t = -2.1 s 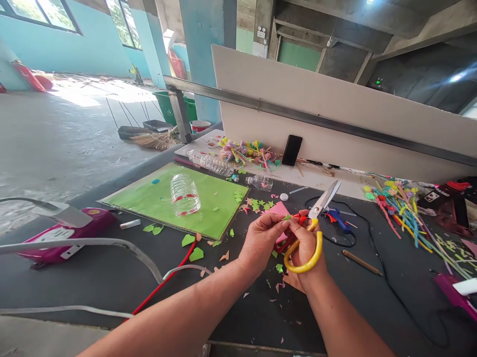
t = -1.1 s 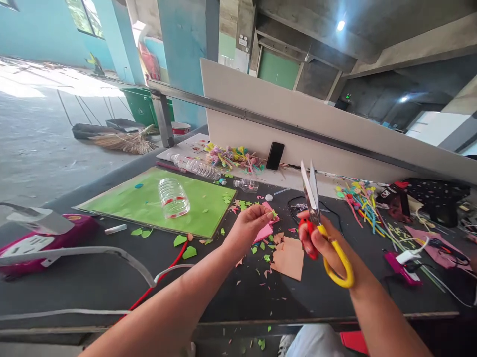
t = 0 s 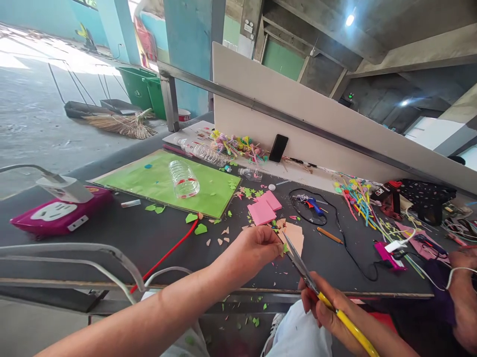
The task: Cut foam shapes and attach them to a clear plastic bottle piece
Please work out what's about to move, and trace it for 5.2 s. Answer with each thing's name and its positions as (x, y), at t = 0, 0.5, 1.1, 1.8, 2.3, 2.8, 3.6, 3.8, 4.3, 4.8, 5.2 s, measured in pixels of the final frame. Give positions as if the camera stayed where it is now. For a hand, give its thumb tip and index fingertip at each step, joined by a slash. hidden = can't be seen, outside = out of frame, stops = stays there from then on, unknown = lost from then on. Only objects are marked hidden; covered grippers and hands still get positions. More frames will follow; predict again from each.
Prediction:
scissors with red and yellow handles: (317, 291) (313, 289) (309, 290) (306, 290) (305, 290) (304, 290) (290, 197) (298, 196) (299, 207) (298, 218) (300, 225)
small green foam piece: (285, 248) (283, 252) (281, 253) (279, 254) (276, 255) (276, 252) (278, 199) (278, 184) (287, 193) (289, 194) (290, 197)
left hand: (282, 248)/(282, 255) (278, 255)/(279, 261) (274, 255)/(276, 261) (273, 256)/(275, 261) (270, 258)/(274, 264) (276, 255)/(274, 260) unknown
right hand: (317, 301)/(297, 292) (316, 299)/(299, 295) (307, 297)/(298, 299) (303, 296)/(296, 297) unknown

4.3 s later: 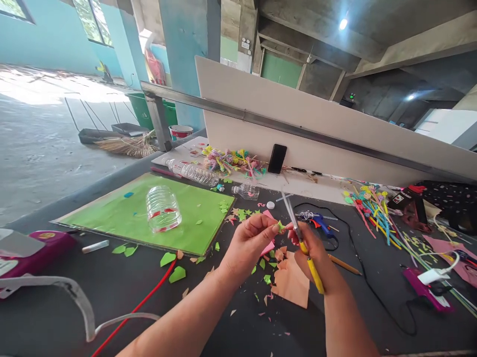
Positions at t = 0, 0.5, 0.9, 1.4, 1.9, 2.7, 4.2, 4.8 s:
scissors with red and yellow handles: (300, 240) (299, 259) (301, 271) (303, 276) (302, 277) (306, 280) (301, 277) (298, 271)
small green foam piece: (281, 226) (282, 233) (284, 235) (285, 238) (283, 239) (284, 243) (282, 239) (283, 236)
left hand: (280, 226)/(279, 230) (282, 233)/(279, 238) (285, 235)/(278, 243) (286, 238)/(279, 247) (285, 239)/(277, 249) (286, 244)/(279, 252) (286, 238)/(277, 247) (284, 235)/(278, 244)
right hand: (295, 252)/(286, 229) (289, 272)/(282, 249) (286, 288)/(282, 264) (292, 292)/(286, 267) (289, 290)/(285, 270) (291, 270)/(289, 262) (288, 289)/(285, 270) (282, 281)/(285, 265)

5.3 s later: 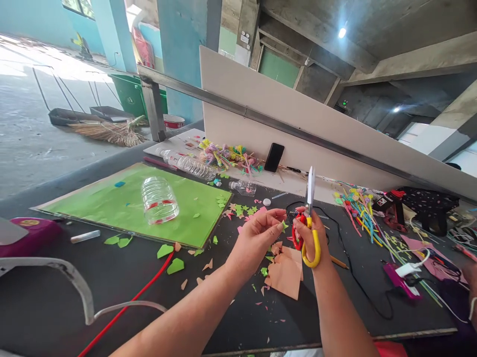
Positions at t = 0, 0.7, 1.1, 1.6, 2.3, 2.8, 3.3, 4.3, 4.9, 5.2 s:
scissors with red and yellow handles: (308, 218) (311, 227) (308, 227) (305, 231) (308, 228) (307, 229) (303, 228) (307, 229) (302, 229) (310, 229)
small green foam piece: (284, 225) (291, 234) (288, 236) (288, 235) (288, 234) (286, 233) (285, 236) (287, 233) (285, 236) (289, 233)
left hand: (284, 225)/(281, 231) (293, 236)/(290, 243) (288, 237)/(287, 243) (291, 237)/(287, 242) (290, 230)/(283, 233) (293, 236)/(284, 237) (289, 239)/(283, 241) (293, 234)/(286, 237) (285, 239)/(283, 240) (295, 239)/(288, 236)
right hand: (295, 219)/(299, 212) (292, 239)/(297, 224) (287, 240)/(294, 223) (287, 239)/(293, 225) (292, 233)/(299, 222) (290, 233)/(297, 223) (287, 234)/(292, 223) (291, 233)/(298, 223) (287, 235)/(292, 223) (293, 232)/(300, 221)

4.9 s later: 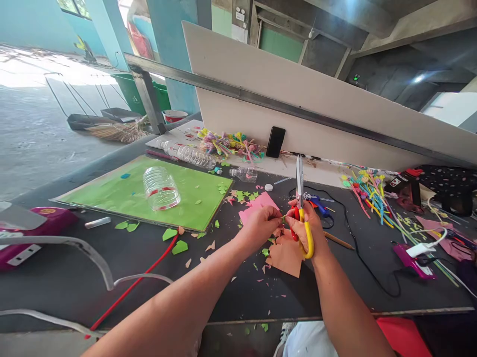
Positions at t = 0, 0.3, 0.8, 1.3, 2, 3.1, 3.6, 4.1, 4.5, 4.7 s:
scissors with red and yellow handles: (300, 210) (308, 209) (307, 210) (306, 209) (311, 208) (308, 210) (318, 209) (331, 260) stops
small green foam piece: (283, 218) (287, 214) (285, 213) (285, 215) (289, 213) (286, 213) (287, 216) (294, 227) (292, 230) hidden
left hand: (283, 221)/(281, 222) (292, 220)/(286, 217) (289, 215)/(284, 220) (290, 217)/(284, 222) (293, 221)/(287, 217) (288, 214)/(284, 219) (290, 218)/(283, 219) (299, 234)/(291, 233) (298, 238)/(293, 237) (300, 243)/(294, 238)
right hand: (285, 216)/(290, 205) (291, 213)/(299, 203) (290, 212)/(299, 204) (289, 214)/(296, 203) (295, 210)/(304, 202) (291, 211)/(300, 204) (311, 213)/(304, 206) (320, 272)/(319, 249) (324, 271)/(321, 251) (324, 271)/(323, 254)

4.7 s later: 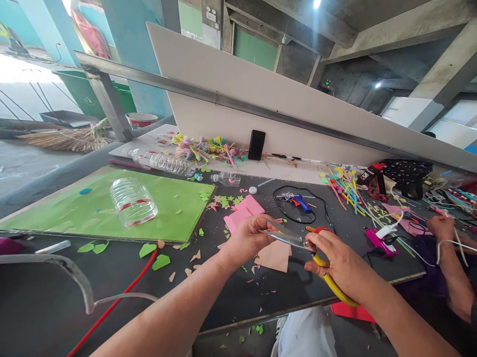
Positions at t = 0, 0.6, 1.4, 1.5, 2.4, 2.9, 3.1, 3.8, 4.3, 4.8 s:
scissors with red and yellow handles: (312, 250) (309, 244) (307, 242) (306, 241) (283, 206) (288, 201) (290, 202) (290, 207) (293, 205) (289, 208)
left hand: (283, 239)/(279, 235) (284, 236)/(277, 235) (283, 234)/(277, 235) (283, 233)/(278, 234) (276, 222)/(271, 226) (277, 217)/(272, 214) (278, 218)/(273, 214) (274, 215)/(271, 220) (273, 212)/(269, 219) (271, 210)/(271, 218)
right hand: (307, 261)/(305, 247) (305, 255)/(302, 240) (303, 251)/(302, 239) (303, 250)/(302, 239) (271, 221)/(272, 208) (274, 208)/(278, 201) (275, 209)/(279, 201) (275, 215)/(279, 208) (281, 209)/(281, 203) (274, 218)/(277, 209)

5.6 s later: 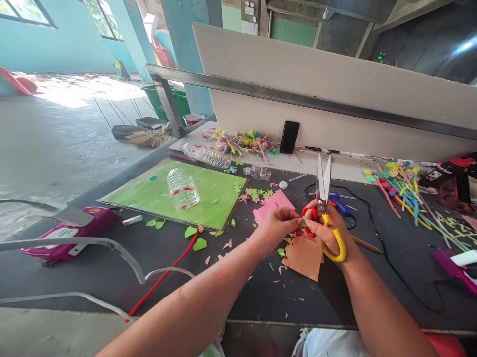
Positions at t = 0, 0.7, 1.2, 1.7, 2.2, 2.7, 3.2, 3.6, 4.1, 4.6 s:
scissors with red and yellow handles: (323, 212) (332, 206) (341, 202) (335, 204) (333, 203) (331, 204) (333, 203) stops
small green foam piece: (302, 220) (303, 221) (290, 197) (245, 195) (254, 195) hidden hidden hidden hidden hidden
orange foam sheet: (303, 257) (303, 257) (303, 257) (303, 257) (303, 257) (303, 257) (303, 257) (303, 257) (303, 257) (315, 251)
left hand: (309, 219)/(302, 224) (307, 219)/(298, 222) (293, 197)/(286, 202) (242, 197)/(242, 201) (249, 196)/(252, 199) (251, 195)/(253, 197) (251, 185)/(251, 188) (270, 186)/(273, 189) (307, 246)/(313, 242) (313, 243)/(306, 239)
right hand: (305, 221)/(308, 210) (316, 210)/(318, 202) (324, 205)/(328, 197) (319, 207)/(321, 199) (316, 208)/(319, 200) (314, 208)/(317, 201) (317, 207)/(321, 200) (324, 204)/(327, 196) (322, 208)/(320, 201) (326, 206)/(323, 200)

